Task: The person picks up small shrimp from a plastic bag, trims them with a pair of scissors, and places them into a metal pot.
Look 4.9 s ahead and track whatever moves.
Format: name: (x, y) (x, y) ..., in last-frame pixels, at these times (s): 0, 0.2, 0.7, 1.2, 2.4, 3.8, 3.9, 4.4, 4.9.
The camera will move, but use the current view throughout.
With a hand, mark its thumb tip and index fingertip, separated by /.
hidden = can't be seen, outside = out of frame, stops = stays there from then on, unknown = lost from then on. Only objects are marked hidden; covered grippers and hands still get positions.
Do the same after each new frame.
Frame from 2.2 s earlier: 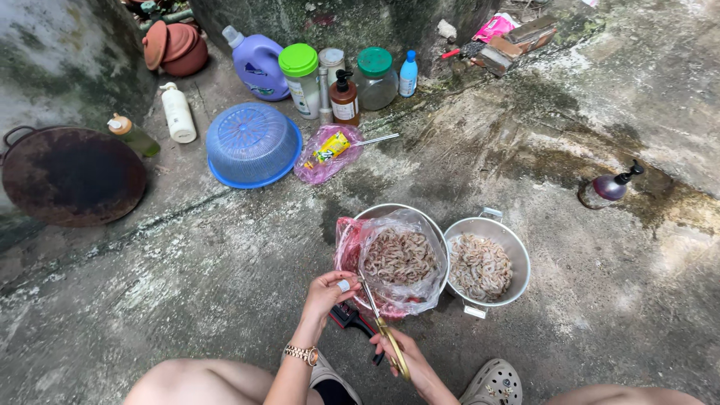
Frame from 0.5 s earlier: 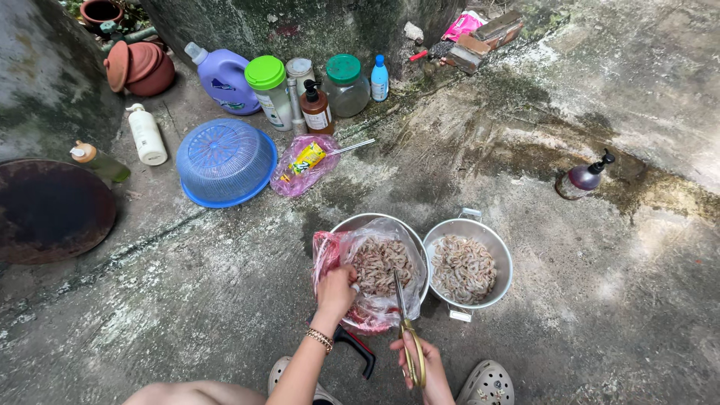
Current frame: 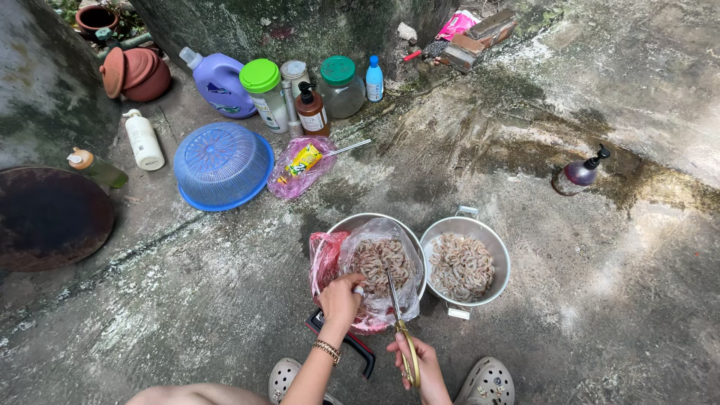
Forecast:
gold-handled scissors: (401, 324) (400, 323) (401, 323) (402, 323) (402, 323) (362, 338) stops
small raw shrimp bunch: hidden (356, 277) (357, 270) hidden (371, 273) (335, 305) stops
left hand: (355, 289)/(361, 277) (355, 282)/(356, 273) (356, 274)/(358, 269) (350, 279)/(352, 269) (374, 273)/(371, 270) (326, 302)/(331, 297) (325, 304)/(331, 298) (329, 305)/(332, 300) (331, 302)/(332, 298)
right hand: (399, 335)/(390, 351) (398, 335)/(390, 350) (397, 336)/(390, 349) (397, 337)/(392, 349) (396, 338)/(391, 349) (366, 354)/(356, 358) (364, 353)/(356, 359) (362, 354)/(359, 358) (360, 360)/(360, 359)

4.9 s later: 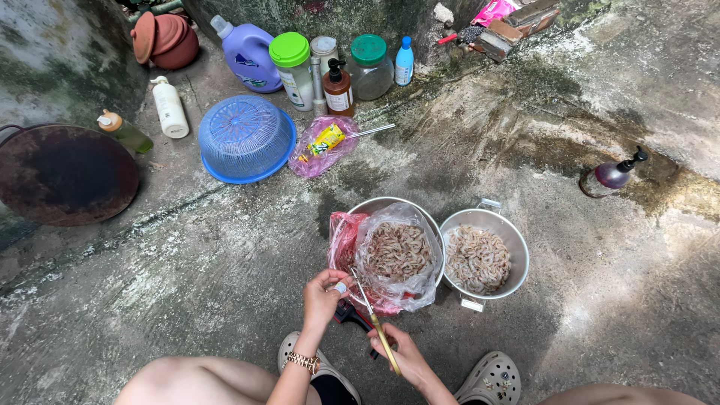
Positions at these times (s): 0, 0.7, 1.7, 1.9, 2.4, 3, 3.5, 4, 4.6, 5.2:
gold-handled scissors: (375, 318) (383, 317) (388, 315) (392, 318) (402, 307) (386, 317) (385, 314) (400, 314) (397, 317) (393, 317)
small raw shrimp bunch: (350, 282) (355, 277) hidden hidden (365, 261) (357, 275) stops
left hand: (348, 281)/(348, 277) (352, 275)/(353, 269) (363, 254)/(371, 241) (368, 255)/(376, 244) (367, 261)/(368, 253) (357, 275)/(360, 269) (351, 274)/(351, 267) (362, 284)/(358, 277) (349, 270)/(351, 263) (355, 276)/(355, 258)
right hand: (372, 340)/(372, 339) (382, 327)/(378, 340) (386, 327)/(383, 338) (385, 328)/(385, 338) (400, 321)/(393, 329) (383, 331)/(388, 342) (384, 330)/(380, 337) (402, 323)/(390, 337) (398, 327)/(388, 339) (392, 330)/(386, 338)

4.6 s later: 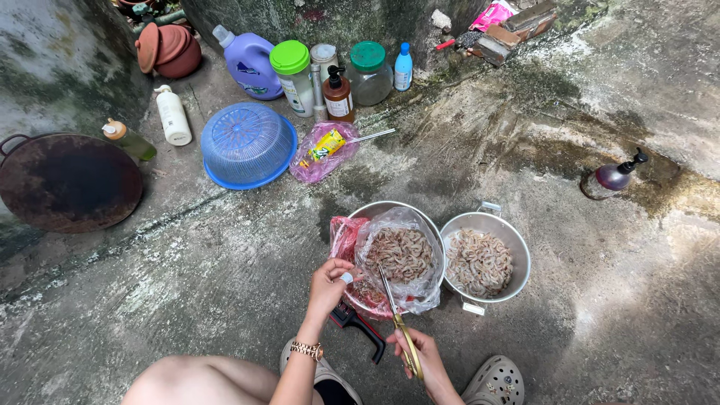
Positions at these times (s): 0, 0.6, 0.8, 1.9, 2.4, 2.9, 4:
gold-handled scissors: (398, 321) (394, 321) (389, 323) (383, 327) stops
left hand: (350, 274)/(352, 268) (356, 281)/(356, 263) (352, 284)/(353, 265) (350, 279)/(347, 266) (349, 278)/(347, 266) (353, 272)/(352, 260) (378, 256)/(384, 251)
right hand: (399, 331)/(390, 343) (393, 334)/(387, 343) (389, 339)/(386, 345) (384, 339)/(379, 349) (384, 335)/(379, 355) (386, 334)/(380, 355) (376, 337)/(379, 352)

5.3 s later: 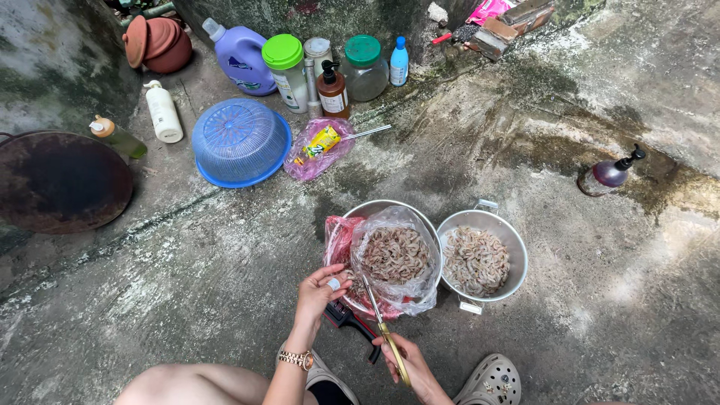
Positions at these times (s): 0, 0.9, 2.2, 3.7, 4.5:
gold-handled scissors: (382, 326) (378, 323) (378, 327) (389, 325) (394, 303)
small raw shrimp bunch: (347, 277) (354, 287) hidden (372, 255) (377, 259)
left hand: (341, 276)/(343, 268) (353, 285)/(354, 281) (396, 252)/(406, 250) (368, 253)/(372, 245) (369, 256)/(376, 248)
right hand: (383, 343)/(376, 344) (378, 337)/(373, 343) (373, 334)/(378, 350) (389, 340)/(380, 344) (405, 302)/(381, 322)

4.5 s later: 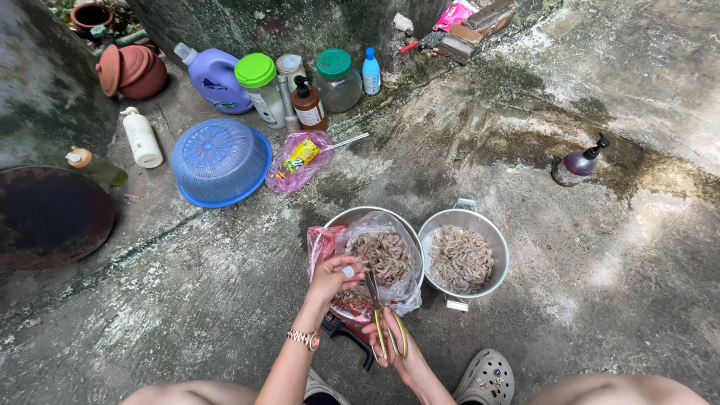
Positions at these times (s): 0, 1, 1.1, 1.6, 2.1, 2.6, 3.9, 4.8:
gold-handled scissors: (379, 312) (364, 332) (364, 332) (364, 334) (370, 340) stops
small raw shrimp bunch: (360, 270) (336, 293) (338, 298) (335, 295) (392, 273) hidden (340, 284) (340, 297)
left hand: (352, 268)/(358, 260) (331, 292)/(334, 286) (332, 296)/(335, 290) (326, 296)/(331, 290) (387, 271)/(393, 258) (369, 271)/(382, 264) (333, 286)/(338, 277) (334, 295)/(342, 294)
right hand: (389, 310)/(368, 333) (365, 349)/(361, 354) (364, 348)/(360, 353) (364, 349)/(367, 363) (366, 342)/(364, 362) (368, 340)/(366, 359) (375, 340)/(366, 358) (370, 350)/(372, 356)

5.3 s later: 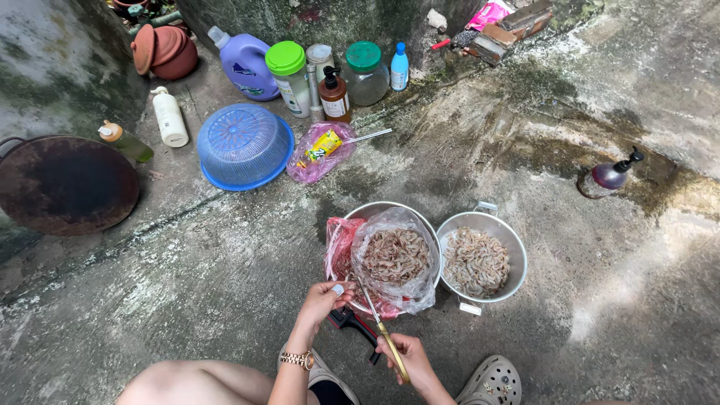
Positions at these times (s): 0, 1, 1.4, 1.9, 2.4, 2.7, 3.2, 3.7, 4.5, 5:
gold-handled scissors: (380, 324) (384, 331) (384, 350) (384, 353) (382, 350) (377, 328) (382, 329) (383, 324) stops
small raw shrimp bunch: (349, 288) (433, 258) (475, 243) hidden hidden hidden hidden hidden hidden hidden
small raw shrimp: hidden hidden hidden hidden hidden hidden hidden (360, 257) (358, 286) (357, 285)
left hand: (344, 285)/(352, 284) (431, 254)/(448, 236) (469, 245)/(482, 236) (429, 240)/(434, 233) (483, 233)/(492, 220) (426, 234)/(428, 232) (401, 232)/(405, 227) (358, 253)/(360, 247) (355, 282)/(357, 277) (349, 285)/(353, 277)

